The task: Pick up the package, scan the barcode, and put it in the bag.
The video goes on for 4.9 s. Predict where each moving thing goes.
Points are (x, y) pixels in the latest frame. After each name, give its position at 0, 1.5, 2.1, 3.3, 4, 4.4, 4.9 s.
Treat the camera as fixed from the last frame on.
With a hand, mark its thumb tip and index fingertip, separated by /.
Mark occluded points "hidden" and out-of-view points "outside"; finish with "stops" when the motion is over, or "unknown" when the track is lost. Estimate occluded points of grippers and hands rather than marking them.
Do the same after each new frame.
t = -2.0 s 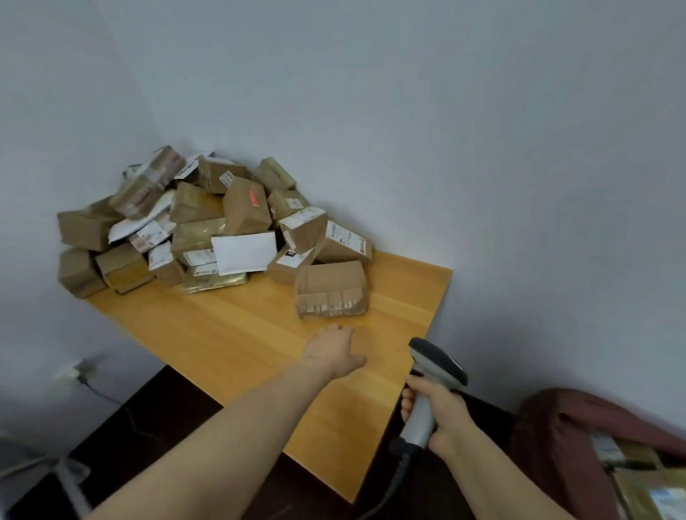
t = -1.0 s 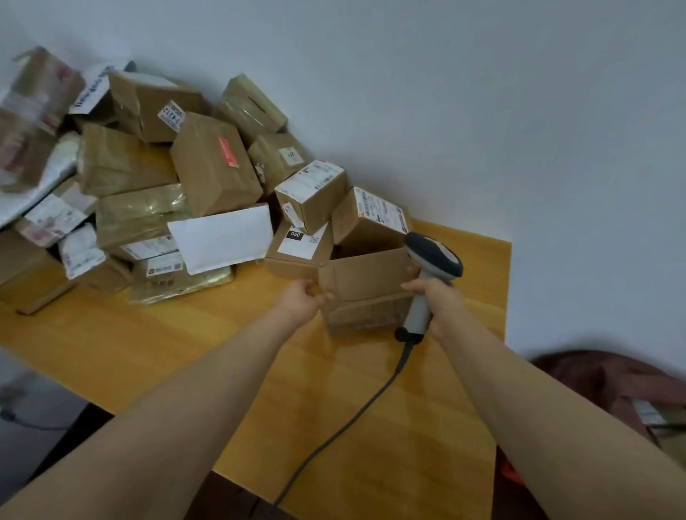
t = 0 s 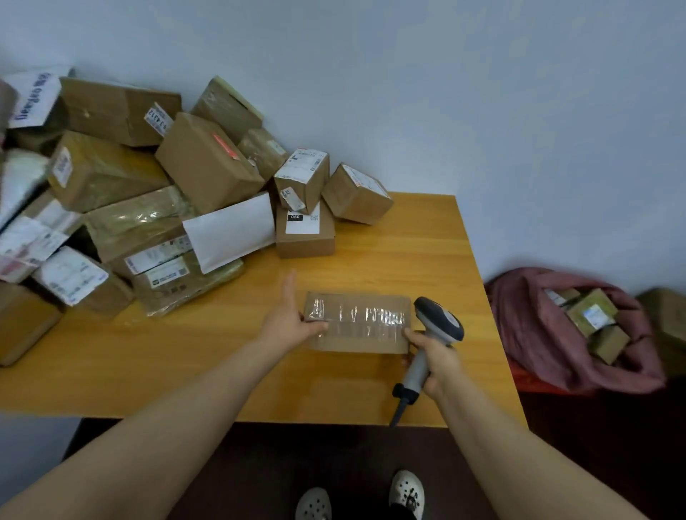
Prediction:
gray corded barcode scanner: (433, 337) (423, 360) (408, 373) (384, 310) (494, 319) (665, 346) outside
flat cardboard box with 2004 label: (357, 322) (340, 359) (331, 352) (260, 253) (383, 258) (566, 292) (634, 303)
left hand: (329, 323)/(303, 278) (341, 346)/(321, 288) (319, 321)/(288, 316) (236, 235)/(188, 210) (357, 233)/(340, 241) (570, 287)/(527, 276) (650, 303)/(616, 283)
right hand: (401, 331)/(407, 338) (394, 373)/(399, 364) (376, 374)/(379, 368) (341, 329)/(371, 349) (459, 309)/(461, 311) (640, 332)/(633, 333) outside

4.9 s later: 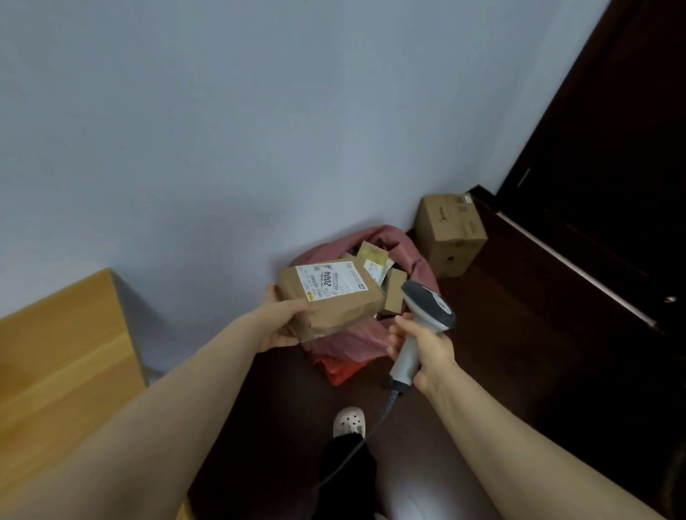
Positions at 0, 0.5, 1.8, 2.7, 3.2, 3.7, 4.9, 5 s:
gray corded barcode scanner: (422, 324) (399, 274) (341, 342) outside outside outside outside outside
flat cardboard box with 2004 label: (329, 296) (353, 273) (340, 289) stops
left hand: (316, 309)/(292, 293) (348, 278)/(320, 274) (284, 352)/(270, 306) outside outside outside outside outside
right hand: (392, 323)/(398, 321) (380, 275)/(382, 275) (314, 351)/(317, 349) outside outside outside outside outside

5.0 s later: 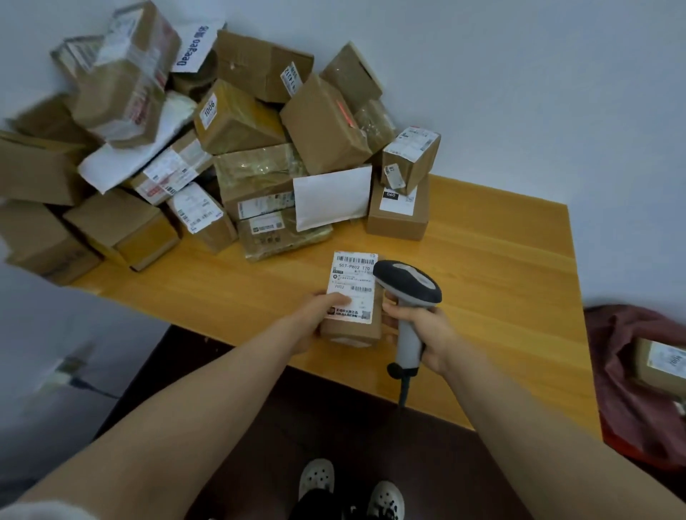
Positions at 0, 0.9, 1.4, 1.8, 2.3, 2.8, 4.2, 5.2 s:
gray corded barcode scanner: (409, 303) (348, 248) (347, 253) (495, 294) outside outside outside outside
small cardboard box with white barcode label: (353, 298) (247, 205) (247, 207) (405, 235) outside outside outside outside
left hand: (353, 302)/(348, 300) (261, 229)/(235, 211) (262, 230)/(239, 213) (394, 253)/(383, 246) outside outside outside (593, 346)/(582, 286)
right hand: (378, 308)/(383, 304) (312, 270)/(328, 276) (308, 273)/(324, 279) (452, 292)/(461, 287) outside outside outside (671, 395)/(667, 390)

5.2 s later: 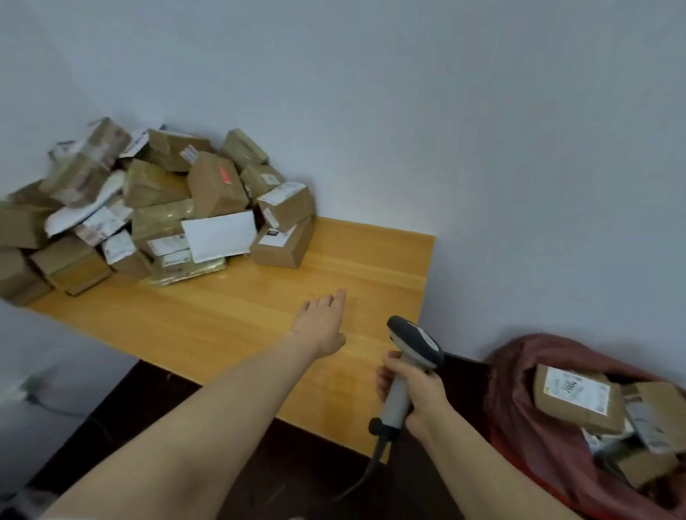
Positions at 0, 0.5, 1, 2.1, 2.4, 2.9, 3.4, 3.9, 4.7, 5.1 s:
gray corded barcode scanner: (411, 362) (269, 260) (302, 219) (210, 295) (205, 304) (183, 270) (129, 254) (118, 247) (173, 251) (289, 319)
small narrow box with red-marked white label: (285, 205) (285, 205) (289, 202) (228, 315) (229, 322) (216, 286) (184, 252) (183, 252) (224, 255) (328, 294)
left hand: (345, 331)/(342, 283) (215, 269)/(210, 242) (278, 203)/(252, 183) (186, 320)/(188, 304) (193, 301)/(200, 307) (166, 284)/(175, 276) (135, 257)/(131, 247) (132, 255)/(122, 245) (164, 256)/(169, 248) (257, 295)/(277, 295)
right hand: (377, 363)/(382, 361) (247, 261)/(250, 262) (281, 218)/(284, 221) (184, 293)/(197, 298) (176, 299)/(199, 303) (158, 272)/(171, 268) (107, 260)/(113, 266) (97, 261)/(100, 263) (145, 253)/(162, 253) (256, 308)/(278, 314)

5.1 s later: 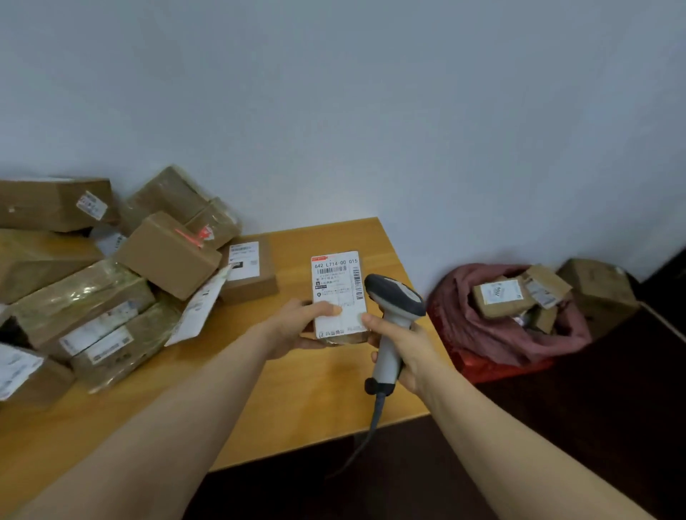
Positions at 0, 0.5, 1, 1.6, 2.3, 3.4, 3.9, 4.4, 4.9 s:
gray corded barcode scanner: (394, 316) (642, 331) (632, 270) (561, 249) (523, 256) (586, 321) (614, 252) (603, 255) (596, 252)
small narrow box with red-marked white label: (339, 297) (508, 306) (553, 282) (500, 283) (474, 295) (468, 290) stops
large red woven bag: (509, 318) (509, 318) (509, 318) (507, 323) (505, 328) (489, 326) (501, 294) (505, 306) (503, 301)
left hand: (343, 312)/(340, 308) (582, 310)/(571, 313) (540, 250)/(531, 262) (493, 263)/(489, 267) (474, 249)/(472, 252) (501, 253)/(494, 258) (499, 210)/(493, 220) (491, 237)/(483, 245) (490, 222)/(486, 231)
right hand: (358, 322)/(369, 320) (607, 319)/(603, 324) (603, 259)/(609, 269) (540, 245)/(548, 250) (508, 258)/(516, 253) (569, 314)/(571, 322) (595, 247)/(604, 251) (587, 248)/(595, 259) (578, 243)/(588, 254)

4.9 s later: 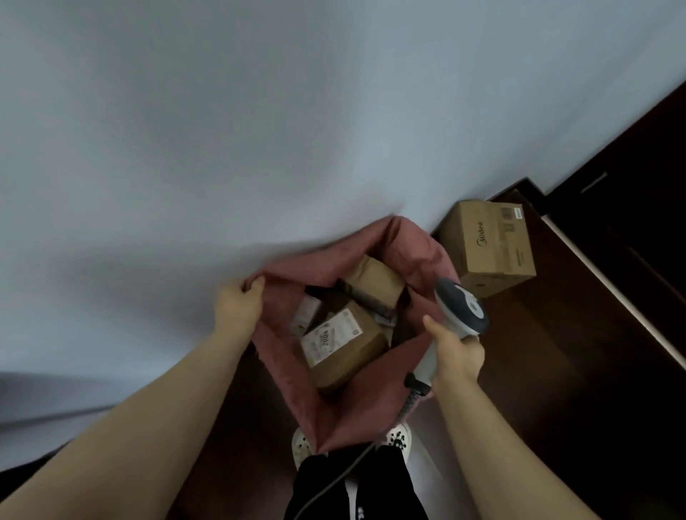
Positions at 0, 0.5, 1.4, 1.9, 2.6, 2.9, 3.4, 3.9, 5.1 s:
gray corded barcode scanner: (453, 324) (455, 334) outside outside hidden hidden hidden hidden hidden
large red woven bag: (352, 332) (352, 334) (357, 312) (357, 312) hidden hidden hidden hidden hidden
left hand: (261, 275)/(262, 290) (260, 309)/(237, 296) outside/(201, 465) outside unknown
right hand: (420, 312)/(443, 317) (426, 327)/(450, 333) outside outside unknown

